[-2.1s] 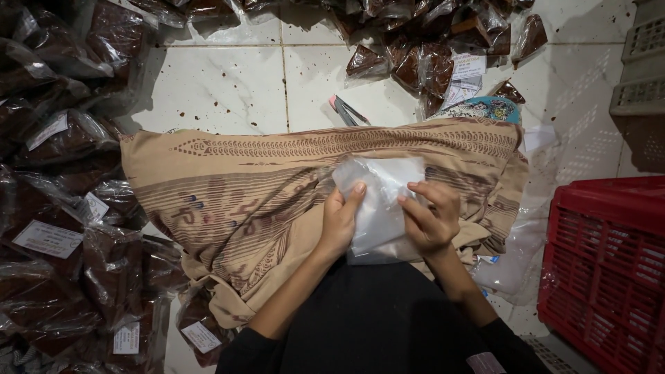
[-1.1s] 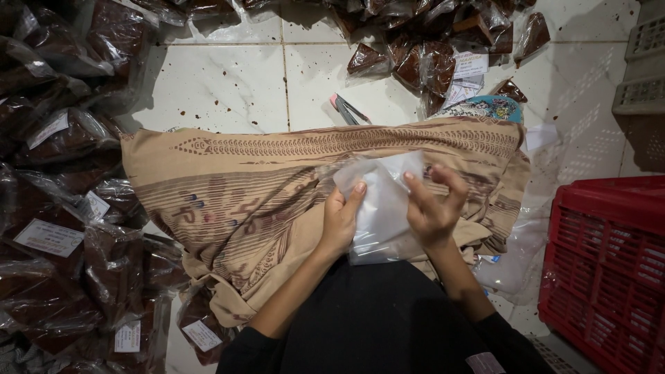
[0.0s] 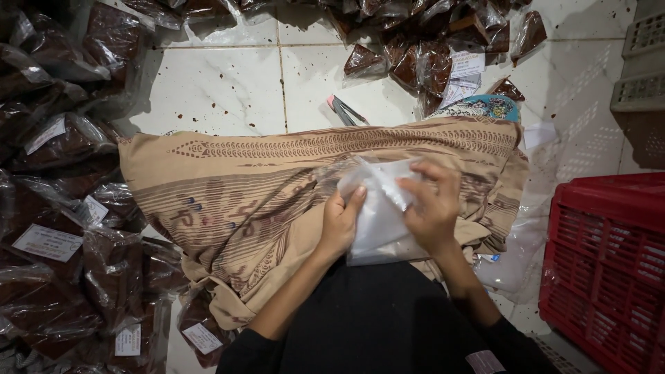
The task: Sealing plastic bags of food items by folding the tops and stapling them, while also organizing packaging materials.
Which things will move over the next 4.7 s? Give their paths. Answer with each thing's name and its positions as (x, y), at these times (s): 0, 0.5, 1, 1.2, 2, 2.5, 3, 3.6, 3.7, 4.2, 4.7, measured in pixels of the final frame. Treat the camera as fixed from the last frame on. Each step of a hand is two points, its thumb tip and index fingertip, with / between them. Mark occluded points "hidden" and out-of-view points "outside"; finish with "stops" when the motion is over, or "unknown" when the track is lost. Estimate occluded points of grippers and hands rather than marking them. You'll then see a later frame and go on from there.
stack of clear plastic bags: (381, 210) (379, 212) (378, 212) (379, 212) (384, 211) (385, 213) (431, 181) (241, 25) (212, 33) (211, 95) (191, 75)
stapler with pink tip: (346, 112) (346, 112) (346, 112) (346, 112) (346, 112) (346, 112) (346, 112) (350, 105) (350, 104) (352, 101) (390, 106)
left hand: (365, 189)/(368, 193) (365, 190)/(370, 191) (365, 187)/(367, 197) (365, 187)/(366, 200) (362, 191)/(369, 189) (363, 192)/(366, 187) (361, 236)/(334, 133) (164, 41)/(144, 34) outside/(145, 50) (144, 78)/(132, 91) (288, 107)/(267, 85)
right hand: (402, 181)/(399, 181) (402, 184)/(398, 183) (402, 182)/(402, 182) (399, 189)/(405, 187) (397, 190)/(418, 172) (392, 210)/(405, 179) (451, 187)/(458, 182) (381, 131)/(368, 120) (366, 116)/(359, 92) (362, 111)/(360, 95) (400, 106)/(404, 84)

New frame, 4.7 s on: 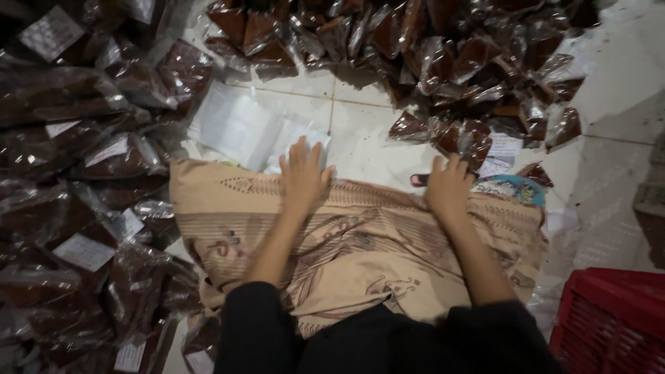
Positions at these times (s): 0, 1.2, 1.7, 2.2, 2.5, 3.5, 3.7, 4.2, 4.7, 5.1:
stapler with pink tip: (426, 181) (442, 179) stops
clear plastic bag: hidden (319, 153) (321, 152) (316, 150) (316, 145) (310, 147) (296, 131) (291, 131) (298, 132) (306, 132)
wrapped brown triangular cake: (408, 127) (408, 127) (408, 127) (390, 143) (412, 128) (390, 138) (389, 140) (397, 141) (381, 156) (351, 161)
wrapped brown triangular cake: hidden (442, 110) (421, 123) (427, 119) (421, 115) (397, 130) (394, 133) (404, 135) (384, 149) (356, 160)
left hand: (333, 168)/(318, 145) (332, 163)/(329, 164) (338, 166)/(335, 167) (328, 154)/(327, 159) (343, 163)/(334, 162) (335, 159)/(330, 159) (358, 158)/(345, 159) (337, 140)/(332, 143) (332, 164)/(334, 159) (345, 166)/(345, 166)
right hand: (435, 182)/(441, 163) (438, 129)/(437, 113) (416, 132)/(416, 120) (381, 138)/(381, 141) (408, 133)/(408, 115) (372, 137)/(401, 117) (376, 151)/(400, 122) (383, 147)/(408, 123) (372, 172)/(367, 150) (341, 167)/(349, 158)

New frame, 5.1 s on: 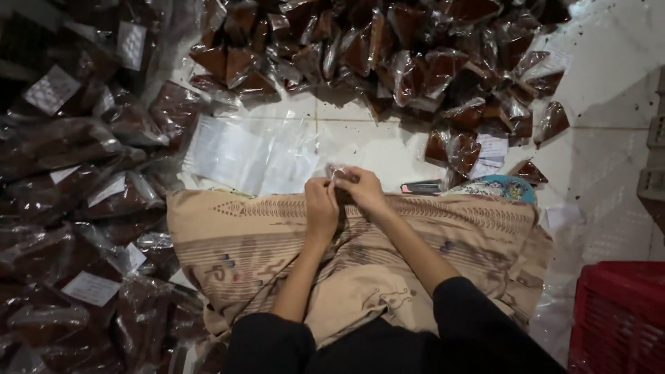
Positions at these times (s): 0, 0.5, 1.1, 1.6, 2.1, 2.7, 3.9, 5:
clear plastic bag: (291, 154) (303, 166) (304, 164) (289, 152) (289, 150) (291, 143) (298, 141) (302, 146)
wrapped brown triangular cake: (339, 177) (333, 169) (331, 168) (320, 156) (307, 146) (290, 134) (300, 141) (294, 137)
wrapped brown triangular cake: (436, 145) (436, 145) (420, 151) (371, 172) (349, 176) (304, 145) hidden hidden
wrapped brown triangular cake: hidden hidden hidden hidden hidden hidden (346, 99) (335, 190)
wrapped brown triangular cake: hidden hidden hidden hidden hidden hidden (424, 128) (345, 186)
left hand: (332, 182)/(332, 182) (343, 189)/(340, 187) (401, 109)/(400, 92) (337, 173)/(329, 143) (349, 187)/(339, 150) (305, 158)/(308, 162) (361, 102)/(347, 89) (333, 183)/(333, 183)
right hand: (330, 183)/(338, 173) (332, 172)/(333, 168) (420, 144)/(420, 131) (365, 184)/(365, 170) (357, 188)/(345, 163) (337, 183)/(332, 178) (433, 120)/(425, 106) (343, 206)/(331, 179)

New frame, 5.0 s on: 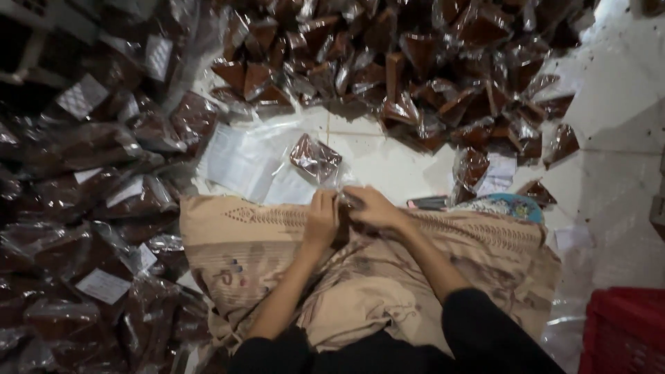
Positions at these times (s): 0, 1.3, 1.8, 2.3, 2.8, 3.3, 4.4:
clear plastic bag: (312, 161) (312, 155) (312, 155) (312, 163) (306, 161) (289, 148) (310, 161)
wrapped brown triangular cake: (304, 152) (295, 151) (295, 151) (297, 155) (285, 150) (275, 129) (283, 150)
wrapped brown triangular cake: hidden (410, 113) (399, 142) (383, 163) (353, 186) hidden hidden
wrapped brown triangular cake: hidden (324, 69) (354, 133) (377, 157) (348, 183) hidden hidden
left hand: (340, 196)/(340, 197) (337, 73)/(331, 63) (361, 148)/(347, 139) (356, 195)/(342, 162) (353, 205)/(351, 177) (309, 179)/(311, 174) (350, 179)/(335, 153)
right hand: (349, 220)/(338, 193) (414, 106)/(413, 102) (411, 126)/(398, 120) (378, 179)/(383, 155) (353, 205)/(353, 174) (340, 196)/(335, 192) (498, 174)/(513, 168)

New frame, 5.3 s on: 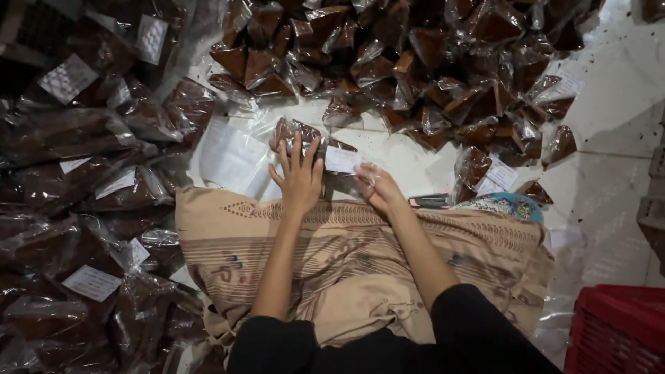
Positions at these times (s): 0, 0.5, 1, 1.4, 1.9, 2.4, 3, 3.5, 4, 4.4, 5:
clear plastic bag: (317, 154) (312, 151) (294, 143) (294, 143) (294, 143) (301, 148) (307, 148) (323, 167) (396, 207) (398, 208) (380, 228)
white paper label: (342, 160) (325, 151) (302, 152) (302, 152) (302, 152) (307, 150) (313, 147) (333, 167) hidden hidden hidden
wrapped brown triangular cake: (284, 135) (279, 130) (271, 126) (271, 126) (271, 126) (275, 126) (276, 126) (288, 151) hidden hidden hidden
wrapped brown triangular cake: hidden hidden (418, 60) (442, 110) (416, 148) (374, 194) (354, 185) hidden hidden hidden hidden
wrapped brown triangular cake: hidden hidden (340, 72) (355, 92) (371, 140) (369, 189) hidden hidden hidden hidden hidden
left hand: (319, 158)/(317, 139) (321, 152)/(312, 132) (360, 92)/(350, 67) (344, 101)/(359, 72) (372, 138)/(365, 126) (342, 196)/(340, 193) (352, 191)/(350, 189) (377, 221)/(378, 205) (385, 222)/(387, 189) (379, 212)/(372, 217) (377, 221)/(374, 234)
right hand: (360, 170)/(363, 167) (329, 161)/(338, 170) (405, 78)/(427, 61) (461, 95)/(443, 89) (430, 131)/(411, 129) (376, 219)/(361, 184) (349, 180)/(343, 187) (387, 171)/(372, 173) (430, 195)/(444, 171) (416, 201)/(421, 218) (376, 240)/(376, 203)

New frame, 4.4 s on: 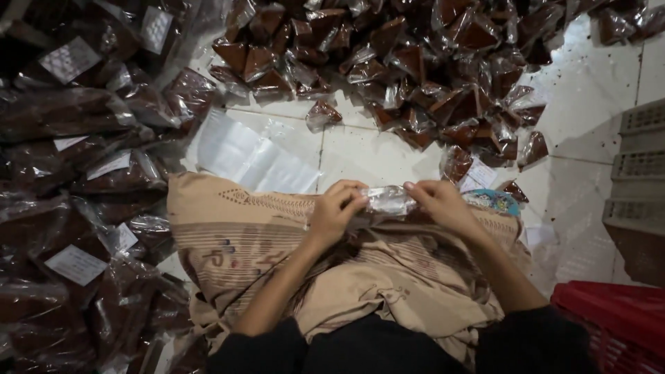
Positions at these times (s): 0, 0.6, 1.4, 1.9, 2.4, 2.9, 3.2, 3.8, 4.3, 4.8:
stapler with pink tip: (415, 199) (415, 199) (408, 203) (404, 180) (412, 182) (417, 164) (414, 167) (413, 178) stops
clear plastic bag: (387, 202) (370, 218) (361, 222) (379, 214) (378, 219) (9, 170) hidden hidden hidden hidden
clear plastic bag: hidden hidden hidden hidden hidden hidden hidden (298, 144) (295, 147) (271, 133)
wrapped brown triangular cake: hidden hidden hidden hidden hidden hidden hidden (407, 63) (370, 170) (349, 184)
left hand: (369, 202)/(363, 207) (368, 206)/(365, 220) (369, 209)/(357, 205) (382, 201)/(381, 190) (396, 201)/(394, 194) (84, 150)/(9, 175) (357, 184)/(353, 156) (338, 167)/(336, 168) (312, 168)/(316, 166) (327, 150)/(315, 165)
right hand: (404, 192)/(408, 209) (367, 226)/(368, 190) (406, 200)/(408, 195) (432, 158)/(400, 171) (432, 172)/(403, 185) (414, 164)/(423, 166) (412, 166)/(425, 164) (390, 79)/(412, 64) (354, 178)/(356, 160) (355, 149)/(372, 144)

